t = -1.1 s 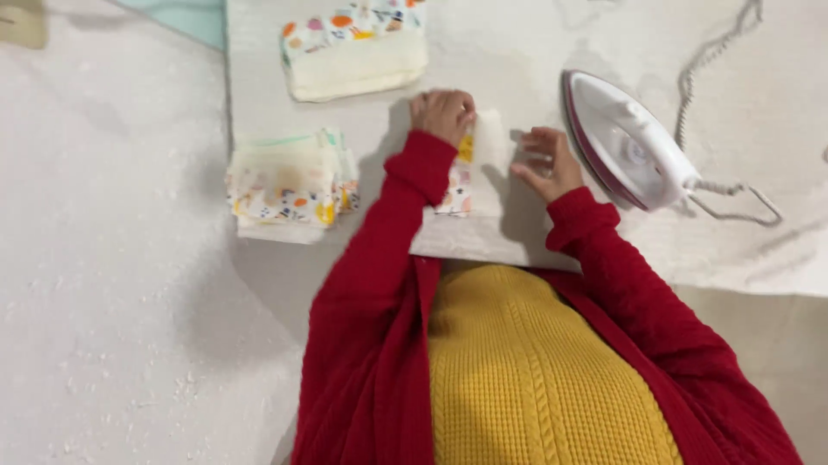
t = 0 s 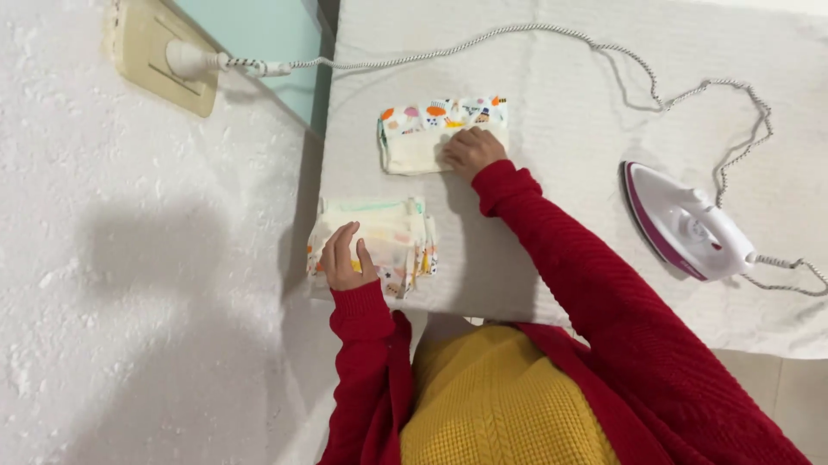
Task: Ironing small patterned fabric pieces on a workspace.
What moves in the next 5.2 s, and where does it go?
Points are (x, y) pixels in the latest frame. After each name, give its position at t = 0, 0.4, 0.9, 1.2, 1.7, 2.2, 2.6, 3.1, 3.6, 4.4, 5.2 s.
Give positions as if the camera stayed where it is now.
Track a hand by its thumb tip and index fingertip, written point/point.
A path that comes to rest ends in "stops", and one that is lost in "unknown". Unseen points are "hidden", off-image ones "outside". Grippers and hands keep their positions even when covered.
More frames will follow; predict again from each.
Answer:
white and magenta iron: (686, 225) (686, 225) (686, 225) (686, 225) (686, 225) (681, 218) (644, 227) (596, 232) (589, 223) (609, 239) (529, 230)
cream fabric piece with yellow sun print: (366, 245) (393, 244) stops
cream fabric strip with orange print: (440, 136) (417, 123) (474, 175) (531, 216) (555, 251) (547, 225) (545, 227) (536, 232) (530, 236) (539, 234) (561, 222)
left hand: (358, 241)/(355, 225) (417, 205)/(419, 186) (468, 185)/(461, 146) (516, 216)/(517, 205) (526, 238)/(523, 224) (502, 218)/(491, 218) (501, 222)/(484, 233) (497, 223)/(480, 233) (505, 221)/(487, 233) (500, 231)/(491, 239) (487, 235)/(482, 250)
right hand: (447, 154)/(449, 148) (433, 135)/(435, 132) (464, 172)/(463, 160) (541, 224)/(541, 216) (598, 222)/(601, 220) (699, 197)/(739, 188) (649, 223)/(658, 222) (600, 222)/(610, 234) (583, 221)/(596, 228) (607, 228)/(620, 239) (521, 230)/(540, 237)

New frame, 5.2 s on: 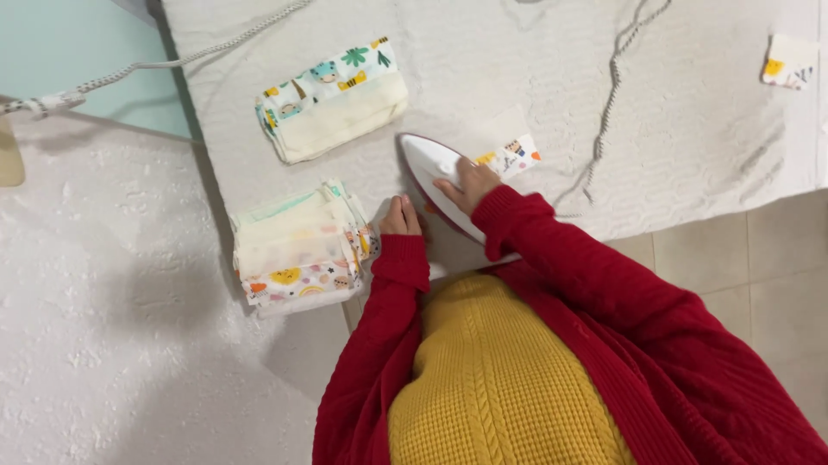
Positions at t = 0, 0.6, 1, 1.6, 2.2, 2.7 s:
white and magenta iron: (442, 183) (519, 163) (589, 143) (635, 128) stops
cream fabric strip with orange print: (476, 161) (468, 178) (470, 167) (476, 178) (482, 222) (479, 193)
left hand: (405, 198)/(408, 212) (419, 186)/(409, 196) (423, 170)/(407, 152) (472, 179)/(463, 161) (458, 164)/(448, 153) (454, 146)/(448, 135)
right hand: (437, 182)/(462, 181) (513, 153)/(534, 156) (585, 129)/(609, 133) (466, 183)/(460, 158) (498, 185)/(505, 181) (479, 132)/(489, 107)

